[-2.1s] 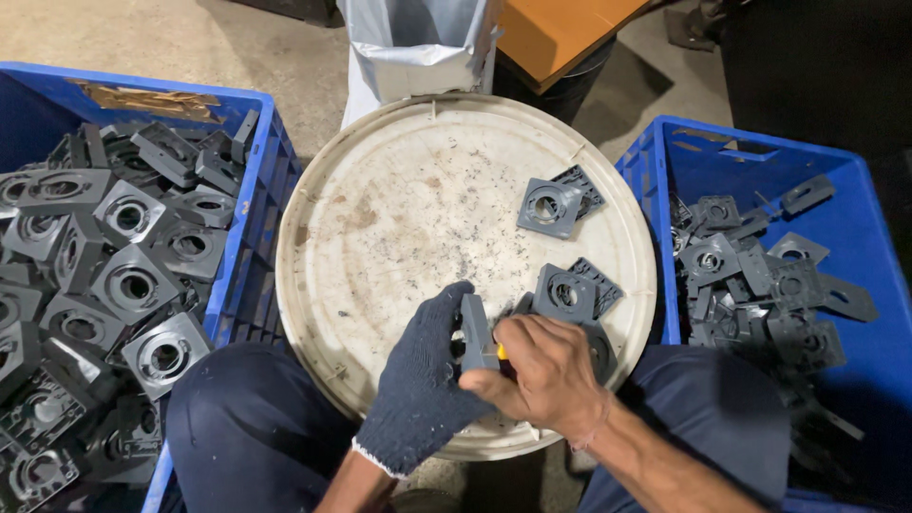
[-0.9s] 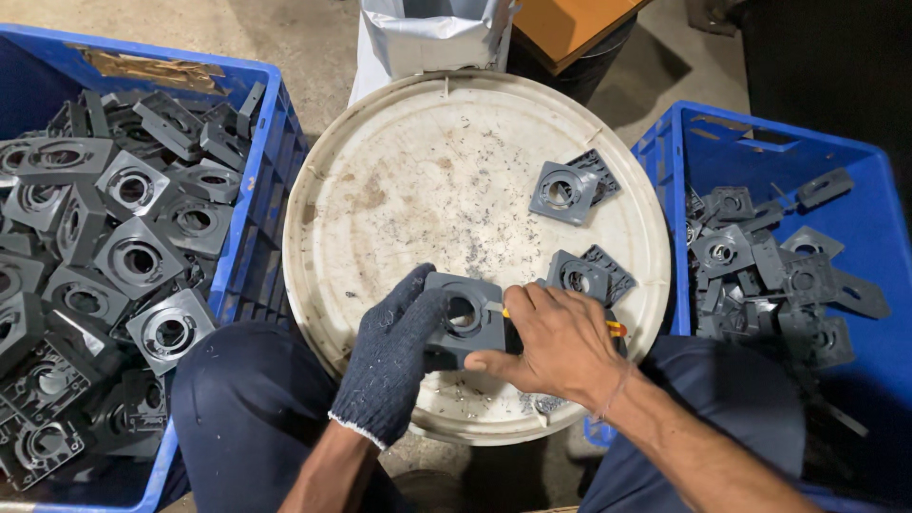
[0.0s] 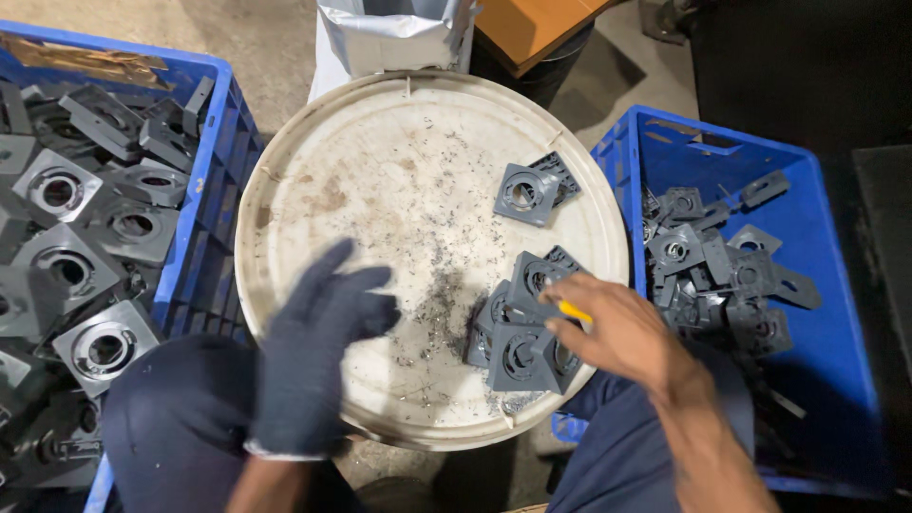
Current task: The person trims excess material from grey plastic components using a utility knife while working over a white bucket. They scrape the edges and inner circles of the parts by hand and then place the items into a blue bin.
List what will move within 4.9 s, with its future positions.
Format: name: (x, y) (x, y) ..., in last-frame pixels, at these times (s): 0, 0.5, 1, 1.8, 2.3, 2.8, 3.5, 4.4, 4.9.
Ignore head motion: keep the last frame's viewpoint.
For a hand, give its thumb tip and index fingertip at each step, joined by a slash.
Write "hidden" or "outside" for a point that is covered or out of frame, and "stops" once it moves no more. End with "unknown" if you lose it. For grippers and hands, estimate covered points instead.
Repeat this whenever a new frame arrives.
yellow utility knife: (573, 311) (593, 325) (529, 315) (477, 323) (471, 346) (509, 358) (486, 308) (495, 315) (502, 302)
grey square plastic part: (523, 359) (534, 321) (401, 299) (459, 335) (448, 327) (453, 316) (462, 347) (455, 344) (465, 346)
left hand: (361, 286)/(355, 251) (521, 406)/(476, 285) (462, 341)/(404, 246) (469, 379)/(445, 282) (468, 370)/(436, 279) (400, 296)/(432, 292) (489, 419)/(463, 292) (491, 434)/(464, 286) (500, 446)/(479, 290)
right hand: (553, 326)/(545, 292) (533, 335)/(544, 316) (509, 320)/(526, 280) (439, 384)/(489, 333) (440, 360)/(484, 358) (478, 355)/(485, 338) (494, 309)/(488, 307) (502, 319)/(494, 319) (506, 304)/(498, 301)

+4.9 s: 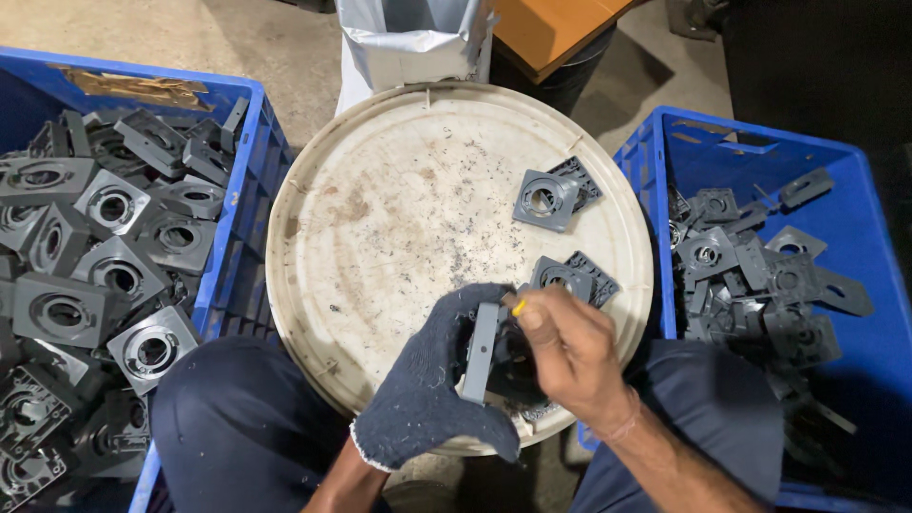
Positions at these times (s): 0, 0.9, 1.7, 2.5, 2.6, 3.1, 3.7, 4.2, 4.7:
yellow utility knife: (519, 308) (544, 356) (499, 326) (555, 321) (538, 340) (554, 318) (516, 329) (504, 357) (506, 341)
grey square plastic part: (480, 352) (470, 336) (451, 329) (66, 275) (102, 381) stops
grey square plastic part: hidden hidden hidden (521, 371) (521, 371) (518, 336) (487, 345) (478, 338) (485, 344)
left hand: (516, 453)/(497, 297) (484, 340)/(450, 256) (435, 298)/(434, 267) (210, 279)/(228, 245) (299, 279)/(292, 246) (539, 386)/(498, 283) (512, 400)/(482, 290) (502, 385)/(470, 290) (499, 394)/(478, 294)
right hand: (523, 310)/(516, 308) (502, 337)/(520, 357) (461, 383)/(508, 325) (529, 331)/(545, 302) (529, 363)/(535, 324) (529, 323)/(532, 327) (482, 390)/(520, 325) (470, 372)/(519, 357) (476, 383)/(521, 349)

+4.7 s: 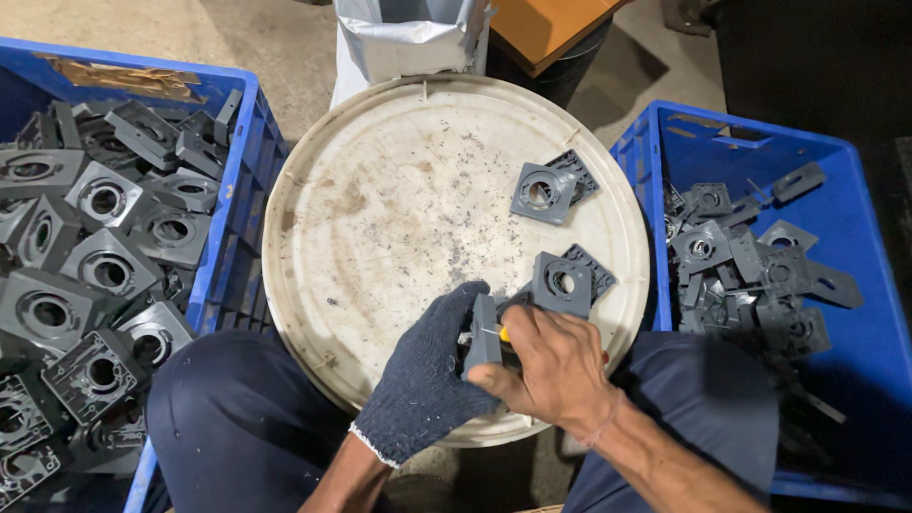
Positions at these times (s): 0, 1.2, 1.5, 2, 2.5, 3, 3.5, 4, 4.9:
yellow utility knife: (504, 333) (512, 309) (497, 330) (498, 336) (511, 302) (524, 342) (518, 305) (499, 327) (581, 300)
grey square plastic part: (483, 336) (471, 335) (468, 339) (471, 344) (477, 340) (476, 340) (462, 321) (457, 328) outside
left hand: (497, 386)/(477, 287) (510, 400)/(483, 281) (505, 409)/(474, 286) (512, 408)/(474, 288) (513, 426)/(493, 286) (508, 421)/(479, 278) (442, 298)/(437, 265) (439, 299)/(439, 270) (153, 321)/(116, 300)
right hand: (475, 375)/(519, 341) (523, 314)/(515, 305) (504, 336)/(504, 330) (503, 346)/(500, 334) (523, 309)/(515, 304) (508, 365)/(501, 357) (512, 308)/(512, 308) (468, 381)/(508, 321) (554, 301)/(568, 303)

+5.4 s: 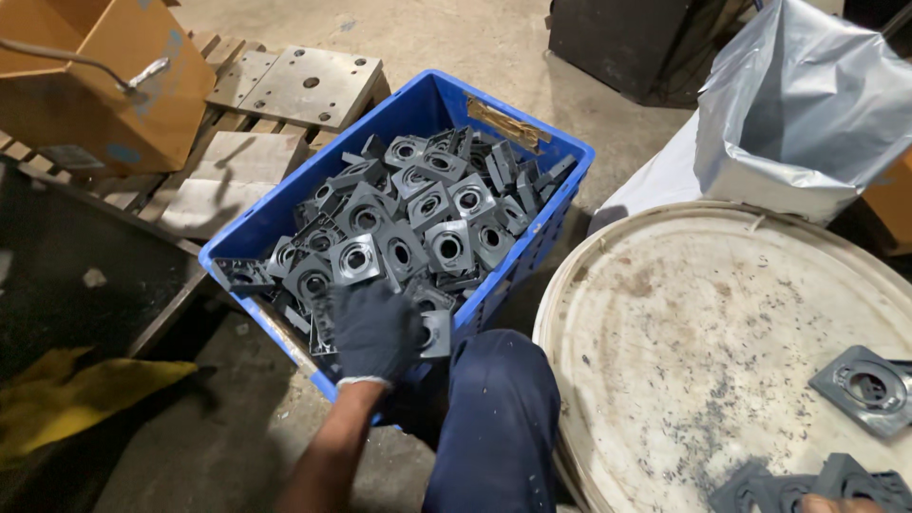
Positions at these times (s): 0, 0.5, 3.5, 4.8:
yellow utility knife: outside outside outside (851, 512)
grey square plastic part: (852, 484) (852, 484) outside (775, 460)
left hand: (418, 315)/(407, 315) (426, 364)/(409, 320) (451, 315)/(446, 282) outside/(755, 424)

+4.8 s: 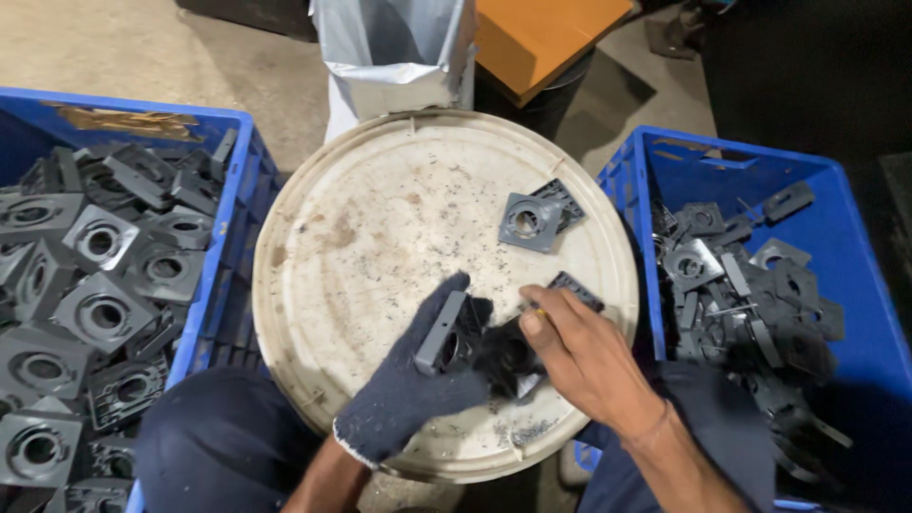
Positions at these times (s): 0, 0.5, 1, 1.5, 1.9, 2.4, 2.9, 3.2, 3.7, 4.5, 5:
yellow utility knife: (539, 312) (496, 326) (472, 382) (498, 326) (503, 327) (498, 333) (529, 380) (507, 381) (512, 322) (484, 370) (489, 378)
grey square plastic part: (443, 331) (466, 362) (449, 343) (462, 365) (466, 368) (463, 362) (447, 349) (452, 348) (447, 335) (461, 356) (463, 352)
left hand: (485, 387)/(471, 291) (503, 436)/(470, 306) (494, 421)/(456, 289) (500, 452)/(479, 309) (505, 453)/(485, 311) (505, 450)/(487, 305) (484, 385)/(466, 296) (466, 351)/(437, 285) (491, 381)/(459, 297) (488, 410)/(454, 306) (485, 401)/(453, 300)
right hand: (528, 313)/(530, 291) (503, 333)/(500, 329) (481, 381)/(477, 370) (507, 327)/(503, 323) (512, 328)/(507, 325) (506, 333)/(501, 328) (491, 413)/(486, 374) (469, 378)/(485, 371) (505, 335)/(504, 315) (454, 393)/(494, 365) (455, 394)/(497, 385)

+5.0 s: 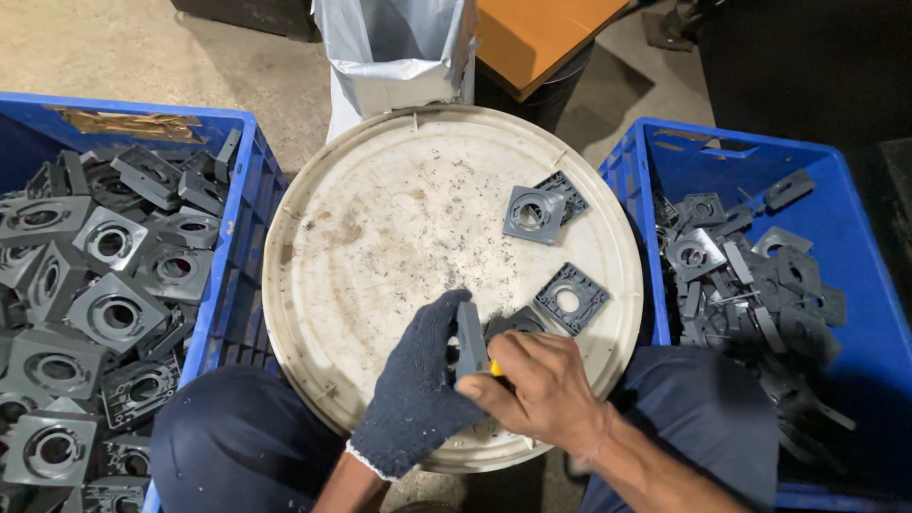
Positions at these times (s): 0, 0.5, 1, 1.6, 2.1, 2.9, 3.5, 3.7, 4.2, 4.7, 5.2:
yellow utility knife: (496, 368) (519, 316) (491, 321) (489, 333) (538, 308) (561, 367) (536, 338) (522, 325) (499, 342) (500, 355) (496, 365)
grey square plastic part: (470, 342) (491, 377) (444, 319) (444, 325) (302, 273) (73, 314) stops
grey square plastic part: hidden hidden hidden hidden (511, 349) (492, 367) (469, 340) (466, 337) (480, 353) (478, 347) (473, 342)
left hand: (493, 390)/(459, 292) (465, 326)/(482, 307) (430, 322)/(432, 292) (423, 322)/(436, 304) (312, 301)/(323, 276) (485, 367)/(485, 301) (511, 383)/(467, 292) (499, 378)/(460, 289) (493, 382)/(469, 302) (494, 381)/(466, 300) (489, 378)/(464, 296)
right hand: (462, 384)/(504, 375) (498, 322)/(507, 314) (453, 371)/(496, 311) (454, 371)/(497, 328) (507, 315)/(533, 320) (539, 361)/(518, 353) (500, 346)/(508, 308) (508, 336)/(506, 310) (465, 400)/(505, 332) (466, 384)/(511, 356) (462, 379)/(506, 371)

